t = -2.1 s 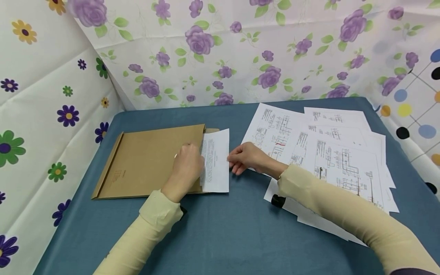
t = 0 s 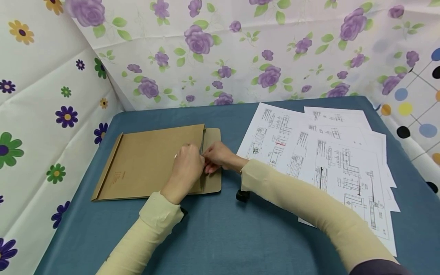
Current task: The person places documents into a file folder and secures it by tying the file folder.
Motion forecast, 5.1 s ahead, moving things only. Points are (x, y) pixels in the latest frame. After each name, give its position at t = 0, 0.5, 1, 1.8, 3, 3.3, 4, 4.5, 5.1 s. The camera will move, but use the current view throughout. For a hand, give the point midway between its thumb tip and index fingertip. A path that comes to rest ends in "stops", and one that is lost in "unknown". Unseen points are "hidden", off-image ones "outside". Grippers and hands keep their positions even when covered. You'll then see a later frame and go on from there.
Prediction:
right hand: (200, 159) (199, 160) (203, 160) (294, 142) (336, 152) (335, 152) (336, 151) (337, 148) (340, 144)

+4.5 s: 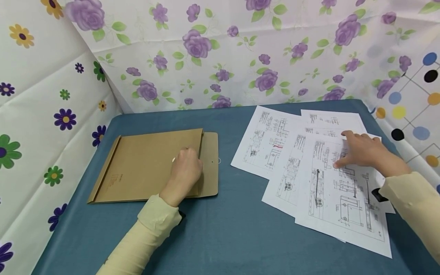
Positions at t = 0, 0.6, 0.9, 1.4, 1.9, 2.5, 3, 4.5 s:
technical drawing sheet with black bar: (344, 189) (342, 188) (344, 185) (335, 161) (325, 153) (303, 145) (285, 149) (251, 151)
right hand: (333, 150) (337, 146) (342, 143) (347, 130) (348, 123) (330, 130) (311, 136) (277, 139)

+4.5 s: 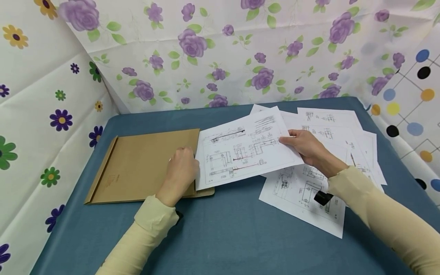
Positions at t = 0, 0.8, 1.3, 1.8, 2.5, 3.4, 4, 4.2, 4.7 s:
technical drawing sheet with black bar: (247, 149) (236, 155) (219, 163) (212, 162) (207, 162) (199, 163) (197, 147) (196, 147) hidden
right hand: (273, 137) (262, 148) (247, 160) (243, 161) (218, 162) (200, 163) (193, 162) stops

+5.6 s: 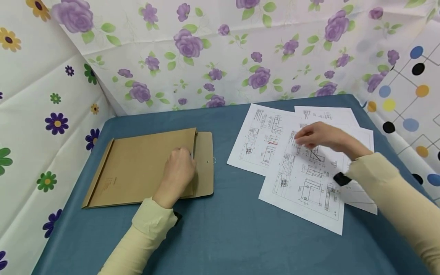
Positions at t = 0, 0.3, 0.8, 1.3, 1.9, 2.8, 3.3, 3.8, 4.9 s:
technical drawing sheet with red diagonal line: (308, 174) (308, 174) (308, 174) (305, 175) (306, 175) (310, 176) (317, 173) (325, 171) (281, 151)
right hand: (290, 141) (316, 137) (313, 142) (312, 145) (313, 145) (315, 139) (320, 133) (329, 131) (294, 138)

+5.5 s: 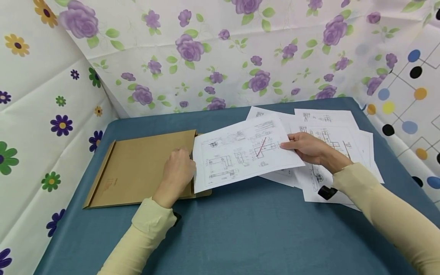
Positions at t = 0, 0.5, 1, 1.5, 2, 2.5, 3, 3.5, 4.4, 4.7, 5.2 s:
technical drawing sheet with red diagonal line: (245, 153) (239, 152) (238, 152) (237, 159) (235, 158) (233, 161) (234, 163) (218, 164) (205, 163) (201, 163) (199, 163)
right hand: (273, 143) (266, 146) (266, 147) (265, 154) (263, 154) (262, 156) (262, 160) (245, 159) (228, 168) (218, 169) (207, 169)

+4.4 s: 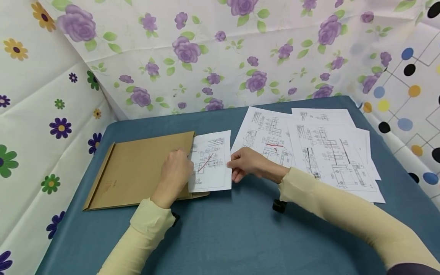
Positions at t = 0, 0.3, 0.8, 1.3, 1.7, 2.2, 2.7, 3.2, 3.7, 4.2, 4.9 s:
technical drawing sheet with red diagonal line: (203, 163) (200, 163) (197, 163) (195, 164) (193, 164) (192, 149) hidden hidden hidden hidden hidden
right hand: (226, 168) (216, 169) (206, 169) (198, 168) (192, 168) (190, 167) (192, 166) (251, 145) (305, 128) (308, 130) (310, 127)

